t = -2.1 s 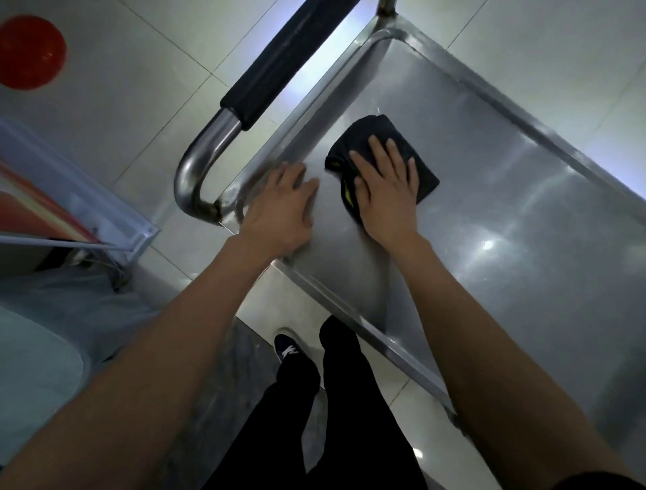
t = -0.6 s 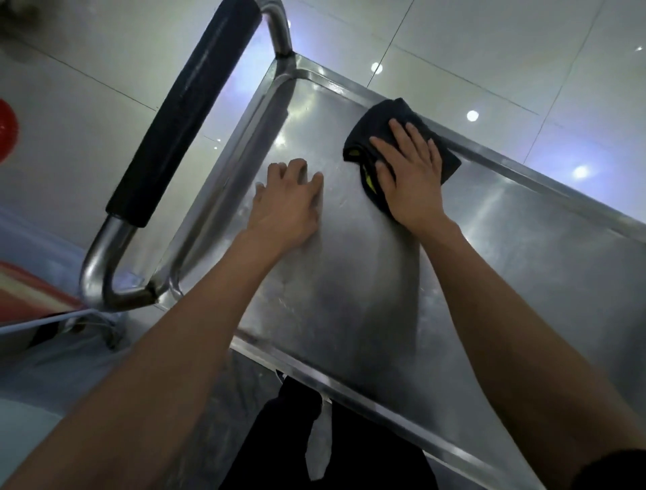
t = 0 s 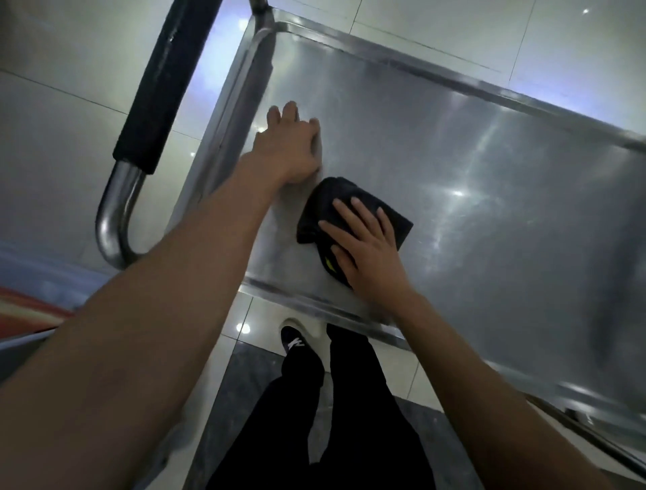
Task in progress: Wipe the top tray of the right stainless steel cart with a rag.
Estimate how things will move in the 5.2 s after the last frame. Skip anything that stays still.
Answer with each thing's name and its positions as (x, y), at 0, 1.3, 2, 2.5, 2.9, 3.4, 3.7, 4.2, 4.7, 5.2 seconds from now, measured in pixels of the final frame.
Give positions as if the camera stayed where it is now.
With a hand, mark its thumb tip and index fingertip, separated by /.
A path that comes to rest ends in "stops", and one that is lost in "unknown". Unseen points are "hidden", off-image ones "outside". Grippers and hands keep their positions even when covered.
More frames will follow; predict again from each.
dark folded rag: (351, 227) (452, 111) (416, 262) (418, 304) (491, 191) (514, 131) (501, 208) (474, 334) (532, 214) (572, 148)
left hand: (312, 152)/(312, 129) (380, 164)/(378, 135) (375, 198)/(382, 179) (405, 210)/(413, 186) (435, 167)/(437, 154) (438, 172)/(437, 155) (437, 193)/(439, 169) (430, 230)/(440, 204) (473, 201)/(472, 191) (490, 191)/(489, 181)
right hand: (336, 246)/(326, 223) (439, 120)/(428, 100) (402, 276)/(393, 252) (406, 320)/(394, 299) (476, 205)/(467, 183) (498, 142)/(487, 122) (484, 222)/(476, 198) (461, 351)/(447, 327) (515, 229)/(504, 208) (555, 163)/(541, 142)

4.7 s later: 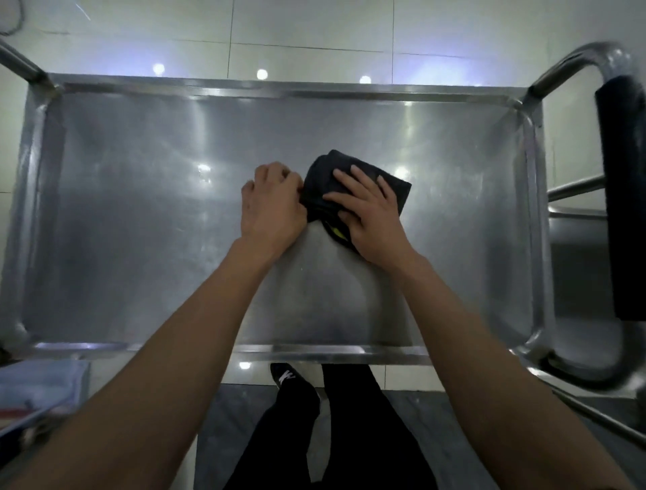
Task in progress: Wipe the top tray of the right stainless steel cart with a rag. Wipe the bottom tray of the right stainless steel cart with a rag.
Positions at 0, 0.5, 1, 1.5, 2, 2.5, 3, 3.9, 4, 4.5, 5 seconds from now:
dark folded rag: (354, 195) (374, 122) (383, 292) (414, 273) (438, 115) (454, 241) (476, 312) (497, 111) (498, 126) (457, 296) (371, 338)
left hand: (293, 199)/(295, 189) (313, 184)/(314, 173) (344, 229)/(346, 215) (348, 223)/(350, 220) (377, 206)/(372, 174) (372, 211)/(372, 182) (430, 252)/(424, 231) (434, 237)/(430, 207) (434, 238)/(431, 207) (371, 278)/(375, 258) (292, 363)/(295, 334)
right hand: (343, 213)/(329, 196) (364, 141)/(348, 124) (373, 312)/(359, 291) (404, 291)/(390, 269) (427, 132)/(411, 114) (442, 259)/(430, 236) (472, 333)/(451, 322) (486, 128)/(467, 115) (490, 142)/(471, 127) (437, 304)/(442, 276) (367, 345)/(364, 319)

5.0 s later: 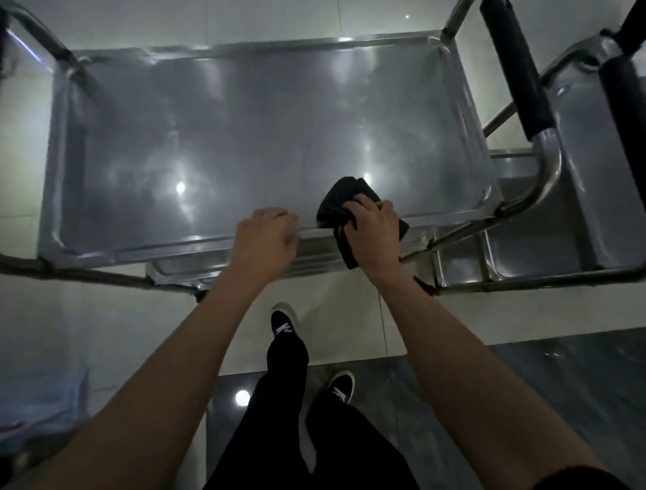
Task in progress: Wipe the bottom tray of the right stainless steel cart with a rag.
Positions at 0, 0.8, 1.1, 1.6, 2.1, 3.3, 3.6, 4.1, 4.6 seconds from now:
dark folded rag: (357, 215) (333, 295) (330, 292) (333, 254) (331, 248) (322, 257) (328, 256) (324, 254) (315, 255)
left hand: (296, 233)/(295, 217) (277, 311)/(276, 292) (276, 302)/(277, 287) (298, 266)/(300, 259) (308, 261)/(306, 257) (309, 272)/(308, 271) (308, 271)/(306, 276) (303, 272)/(301, 274) (294, 272)/(291, 278)
right hand: (354, 219)/(349, 203) (341, 301)/(338, 284) (338, 297)/(335, 281) (338, 257)/(338, 245) (339, 250)/(337, 238) (326, 256)/(327, 247) (321, 259)/(319, 243) (316, 257)/(312, 242) (309, 259)/(305, 245)

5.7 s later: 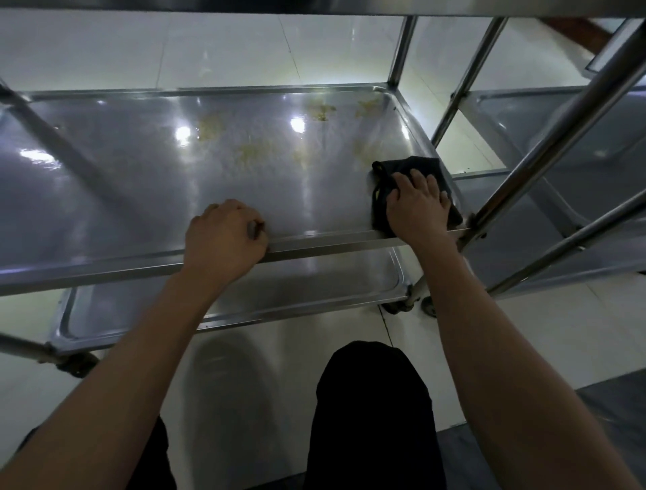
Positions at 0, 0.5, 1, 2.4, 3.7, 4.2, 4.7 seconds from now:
dark folded rag: (413, 194) (266, 189) (274, 183) (277, 157) (400, 145) (316, 137) (322, 144)
left hand: (260, 233)/(261, 231) (236, 227)/(221, 237) (231, 204)/(219, 214) (238, 200)/(224, 200) (267, 166)/(267, 172) (268, 170)/(269, 167) (270, 173)/(269, 170)
right hand: (397, 191)/(397, 173) (243, 193)/(242, 173) (257, 182)/(252, 165) (254, 158)/(253, 142) (386, 138)/(386, 127) (296, 134)/(295, 121) (308, 139)/(305, 128)

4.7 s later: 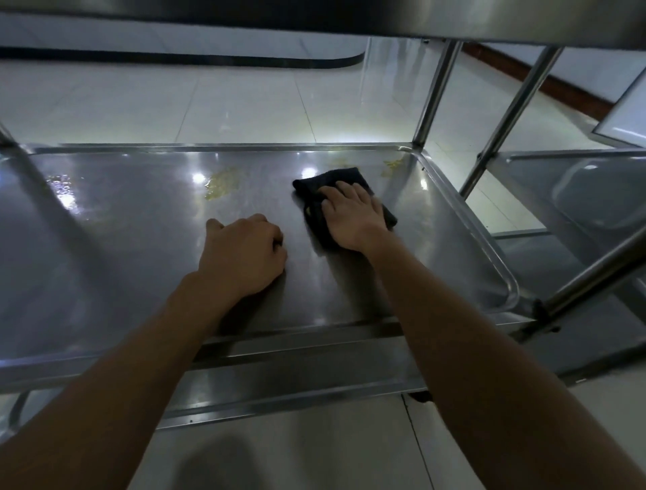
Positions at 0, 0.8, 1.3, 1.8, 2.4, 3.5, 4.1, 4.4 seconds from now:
dark folded rag: (341, 205) (402, 249) (350, 256) (304, 264) (284, 277) (150, 293) (1, 294) outside
left hand: (280, 239)/(279, 235) (282, 247)/(275, 259) (218, 282)/(223, 266) (134, 389)/(133, 366) (144, 367)/(149, 354) outside outside outside
right hand: (326, 200)/(322, 187) (379, 245)/(378, 224) (326, 250)/(327, 228) (277, 261)/(280, 238) (254, 276)/(258, 251) (105, 301)/(123, 266) outside outside

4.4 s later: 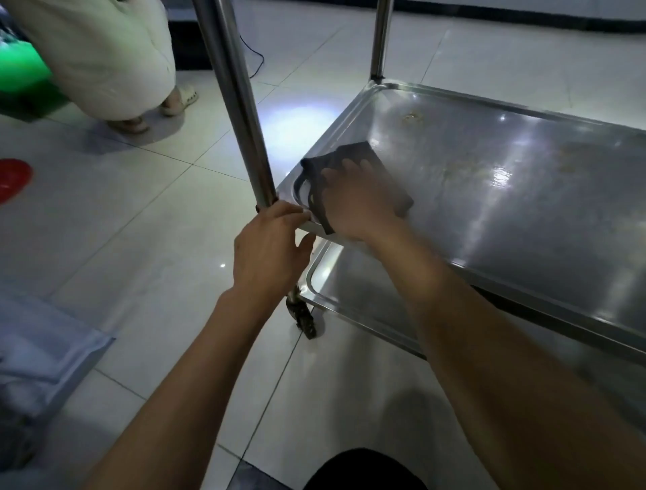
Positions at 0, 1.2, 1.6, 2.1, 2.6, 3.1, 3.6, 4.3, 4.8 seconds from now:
dark folded rag: (352, 187) (578, 249) (556, 230) (401, 165) (369, 157) (503, 195) (605, 212) (375, 149) (373, 156)
left hand: (313, 234)/(309, 214) (406, 209)/(396, 198) (363, 200)/(351, 218) (364, 198)/(353, 205) (367, 200)/(357, 202) (382, 203)/(372, 200) (388, 205)/(372, 212) (384, 205)/(374, 201) (360, 253)/(345, 239)
right hand: (328, 187)/(327, 167) (555, 240)/(546, 217) (526, 222)/(523, 200) (383, 164)/(376, 149) (357, 155)/(343, 146) (487, 189)/(473, 175) (580, 207)/(570, 189) (360, 151)/(346, 141) (359, 157)/(344, 148)

